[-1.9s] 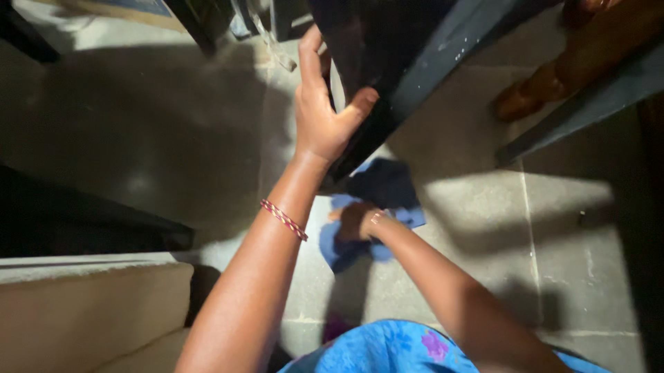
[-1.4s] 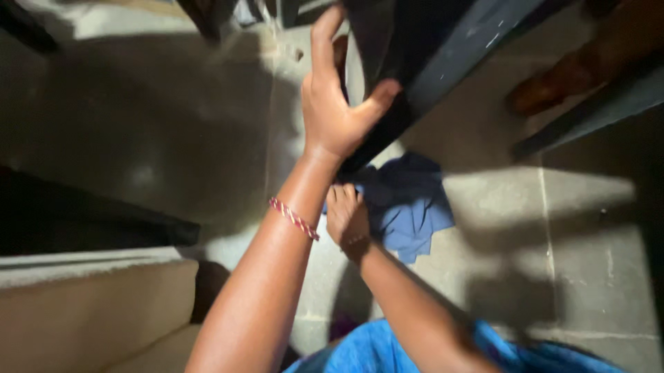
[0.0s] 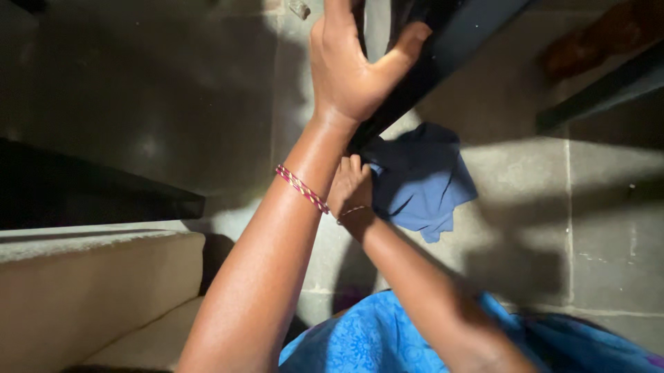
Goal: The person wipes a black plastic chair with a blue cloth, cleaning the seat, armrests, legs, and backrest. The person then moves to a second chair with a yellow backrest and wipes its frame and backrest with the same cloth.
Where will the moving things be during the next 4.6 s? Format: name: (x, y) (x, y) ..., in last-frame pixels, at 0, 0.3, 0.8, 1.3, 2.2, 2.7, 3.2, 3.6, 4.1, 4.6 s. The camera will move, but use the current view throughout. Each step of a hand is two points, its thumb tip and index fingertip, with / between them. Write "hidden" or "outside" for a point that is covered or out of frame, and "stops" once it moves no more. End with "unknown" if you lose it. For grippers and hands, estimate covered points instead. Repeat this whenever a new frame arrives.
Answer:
blue cloth: (420, 184) (421, 187) (419, 183) (422, 186) (372, 139) (476, 15) (442, 52) (378, 116) (380, 148) outside
black plastic chair with yellow backrest: (441, 47) (440, 57) (442, 49) (441, 44) outside outside outside outside outside outside
left hand: (423, 23)/outside (428, 30)/outside (423, 29)/outside (412, 30)/outside (397, 64)/outside (401, 46)/outside (401, 52)/outside (403, 45)/outside (409, 54)/outside (430, 12)/outside
right hand: (326, 174)/(330, 164) (325, 174)/(330, 170) (334, 183)/(334, 172) (352, 177)/(350, 166) (387, 80)/(411, 46) outside (457, 28)/(525, 18) (404, 81)/(458, 59) (346, 155)/(368, 131) outside

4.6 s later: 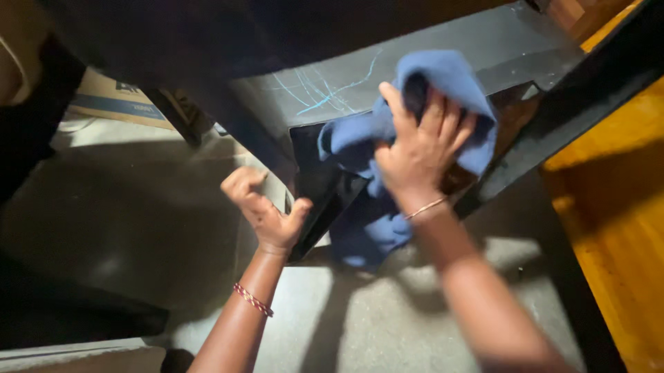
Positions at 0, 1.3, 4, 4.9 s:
blue cloth: (405, 150) (604, 162) hidden outside
black plastic chair with yellow backrest: (353, 83) (353, 83) (374, 22) (372, 75)
left hand: (312, 198)/(260, 175) (625, 19)/(639, 21) unknown
right hand: (373, 124)/(401, 88) (580, 133)/(659, 122) unknown

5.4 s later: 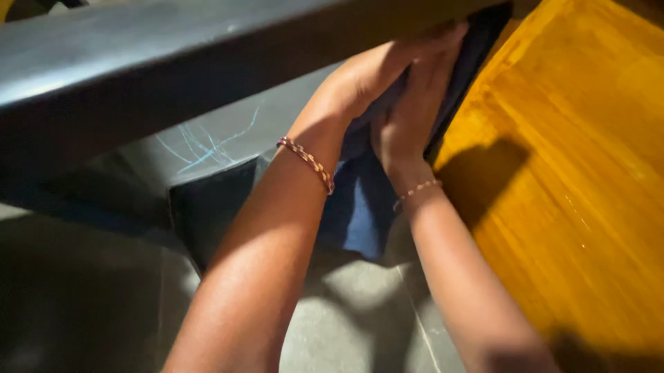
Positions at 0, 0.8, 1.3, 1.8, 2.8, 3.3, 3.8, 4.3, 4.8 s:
blue cloth: (373, 176) (393, 216) (394, 274) (387, 292) (403, 213) (377, 276) (377, 277) (371, 262) (410, 269)
black plastic chair with yellow backrest: (239, 130) hidden hidden (280, 211) (283, 189) (283, 189) (283, 189) (279, 206) (257, 219)
right hand: (387, 90)/(429, 52) (420, 147)/(445, 122) (392, 220)/(394, 221) (373, 251)/(377, 246) (432, 157)/(457, 154) (392, 219)/(405, 215) (378, 229)/(391, 222) (388, 212)/(404, 206) (375, 249)/(383, 248)

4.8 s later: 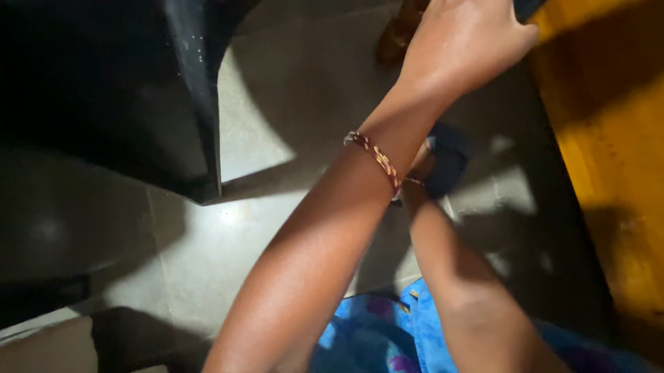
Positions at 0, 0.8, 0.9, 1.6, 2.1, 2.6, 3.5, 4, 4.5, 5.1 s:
blue cloth: (444, 161) (474, 169) (477, 167) (488, 175) (460, 142) outside outside (390, 148) (380, 153) (419, 122)
black plastic chair with yellow backrest: (156, 67) (142, 67) (138, 58) outside outside outside outside outside (122, 2) outside
left hand: (516, 30)/(500, 9) (500, 65)/(471, 0) (500, 73)/(471, 0) (508, 84)/(473, 2) outside outside outside outside outside outside
right hand: (398, 131)/(410, 131) (403, 161)/(410, 144) (415, 159)/(419, 149) (439, 134)/(439, 130) (464, 80)/(489, 78) outside outside (444, 98)/(471, 85) (424, 121)/(443, 115) (442, 97)/(490, 86)

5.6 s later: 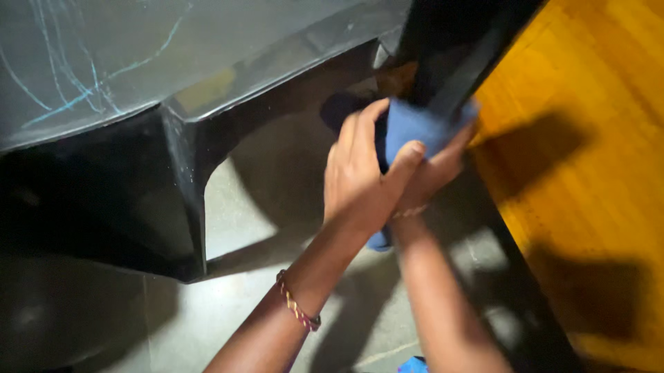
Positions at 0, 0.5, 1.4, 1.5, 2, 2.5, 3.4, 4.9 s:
blue cloth: (415, 135) (428, 112) (357, 233) (320, 236) (224, 232) (241, 201) (246, 163) (270, 225)
black plastic chair with yellow backrest: (218, 104) (218, 104) (218, 104) (218, 104) (188, 104) (125, 75) (120, 100) (150, 37)
left hand: (418, 147)/(386, 99) (466, 125)/(421, 80) (277, 201)/(267, 186) (163, 219)/(118, 215) (132, 184)/(118, 158) (99, 200)/(79, 139) (7, 235)/(96, 145) (129, 215)/(99, 166)
right hand: (420, 121)/(467, 114) (420, 160)/(442, 158) (380, 202)/(388, 197) (353, 200)/(361, 192) (227, 210)/(230, 192) (253, 175)/(268, 152) (201, 174)/(231, 136) (347, 178)/(343, 165)

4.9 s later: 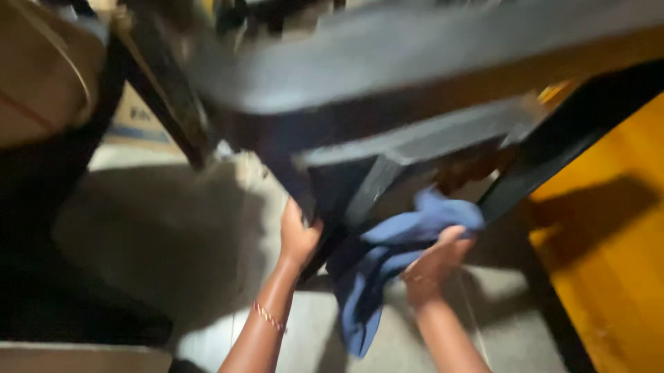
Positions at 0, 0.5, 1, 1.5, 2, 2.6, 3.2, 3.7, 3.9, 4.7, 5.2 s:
blue cloth: (389, 249) (433, 234) (413, 284) (437, 265) (553, 216) (611, 273) outside outside hidden hidden hidden
black plastic chair with yellow backrest: (379, 130) (381, 112) (375, 110) (376, 114) (369, 85) (449, 12) outside outside outside outside hidden
left hand: (315, 219)/(308, 186) (359, 265)/(332, 231) (392, 266)/(353, 245) (433, 244)/(395, 224) (411, 217)/(386, 217) (451, 182)/(383, 163) unknown
right hand: (456, 228)/(450, 219) (493, 154)/(484, 145) (484, 155)/(451, 146) (490, 121)/(469, 122) (595, 167)/(569, 163) (655, 170)/outside outside outside unknown

